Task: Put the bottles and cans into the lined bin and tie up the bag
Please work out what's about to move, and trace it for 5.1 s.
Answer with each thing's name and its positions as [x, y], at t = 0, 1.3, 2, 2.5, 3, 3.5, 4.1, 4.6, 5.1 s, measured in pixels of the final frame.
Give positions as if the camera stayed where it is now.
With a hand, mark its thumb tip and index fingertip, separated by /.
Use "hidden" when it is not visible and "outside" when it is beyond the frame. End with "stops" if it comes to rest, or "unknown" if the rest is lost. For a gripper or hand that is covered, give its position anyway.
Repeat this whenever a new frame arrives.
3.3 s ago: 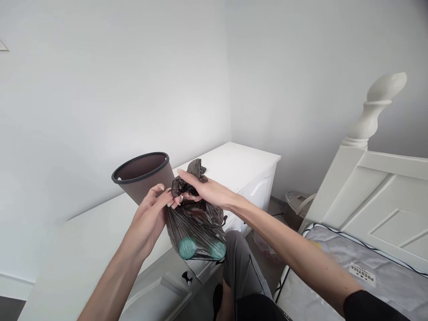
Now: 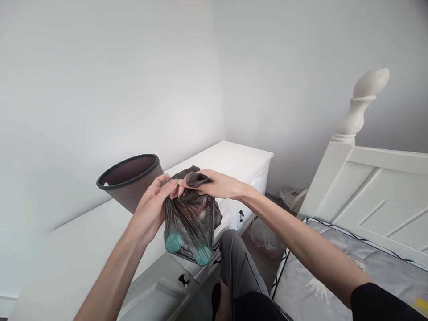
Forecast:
filled black trash bag with bottles and cans: [191, 221] [208, 191] [199, 193] [205, 201] [200, 205] [205, 194] [209, 167] stops
brown plastic waste bin: [132, 183] [132, 183] [132, 183] [132, 183] [132, 183] [132, 183] [132, 183] [141, 188] [134, 190]
left hand: [180, 181]/[174, 181] [163, 162]/[167, 168] [181, 187]/[188, 195] [188, 210]/[182, 201] [205, 214]/[189, 200] [189, 211]/[191, 193] [161, 194]/[156, 180] [142, 187]/[135, 181] [138, 189]/[129, 182]

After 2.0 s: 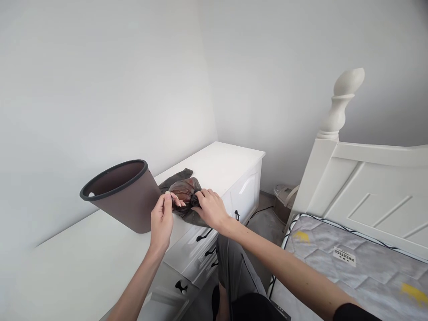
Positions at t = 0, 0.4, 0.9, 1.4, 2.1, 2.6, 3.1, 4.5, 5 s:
filled black trash bag with bottles and cans: [187, 201] [192, 209] [187, 215] [194, 202] [199, 171] stops
brown plastic waste bin: [126, 196] [126, 196] [126, 196] [126, 196] [126, 196] [121, 200] [115, 202] [81, 206] [81, 206]
empty black bin liner: [175, 179] [175, 179] [175, 179] [175, 179] [175, 179] [175, 179] [175, 179] [154, 193] [152, 206]
left hand: [170, 195]/[178, 202] [177, 218]/[171, 209] [196, 221]/[179, 207] [181, 218]/[182, 200] [148, 203]/[143, 189] [127, 198]/[120, 191] [124, 200]/[114, 193] [138, 200]/[132, 182] [130, 213]/[131, 220]
right hand: [194, 208]/[195, 199] [198, 208]/[193, 203] [183, 212]/[180, 211] [180, 242]/[181, 204] [195, 194]/[195, 175] [202, 200]/[198, 186] [169, 211]/[169, 204] [182, 171]/[177, 166] [184, 181]/[180, 174]

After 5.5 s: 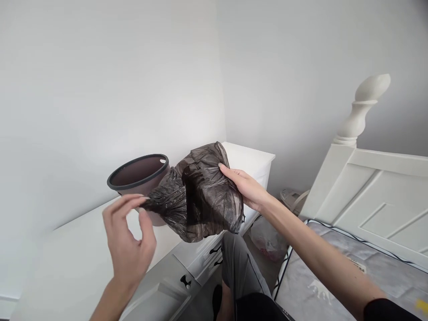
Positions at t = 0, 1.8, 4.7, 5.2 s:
empty black bin liner: [199, 194] [213, 251] [152, 170] [142, 204]
left hand: [152, 211]/[153, 199] [209, 227]/[191, 246] [127, 202]/[137, 191] [103, 240]/[115, 217]
right hand: [219, 165]/[210, 177] [207, 189]/[209, 227] unknown

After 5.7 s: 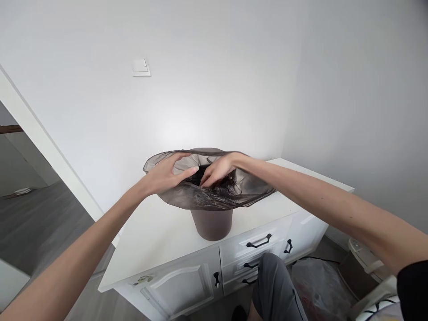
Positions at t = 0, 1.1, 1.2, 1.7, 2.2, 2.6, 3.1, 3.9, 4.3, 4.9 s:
brown plastic waste bin: [211, 214] [211, 214] [211, 214] [208, 191] [227, 170] [234, 169] stops
empty black bin liner: [211, 180] [210, 189] [210, 189] [206, 176] [225, 157] [234, 156] stops
left hand: [198, 169]/[192, 155] [186, 235]/[179, 207] [180, 232]/[174, 213] [178, 229]/[175, 220] stops

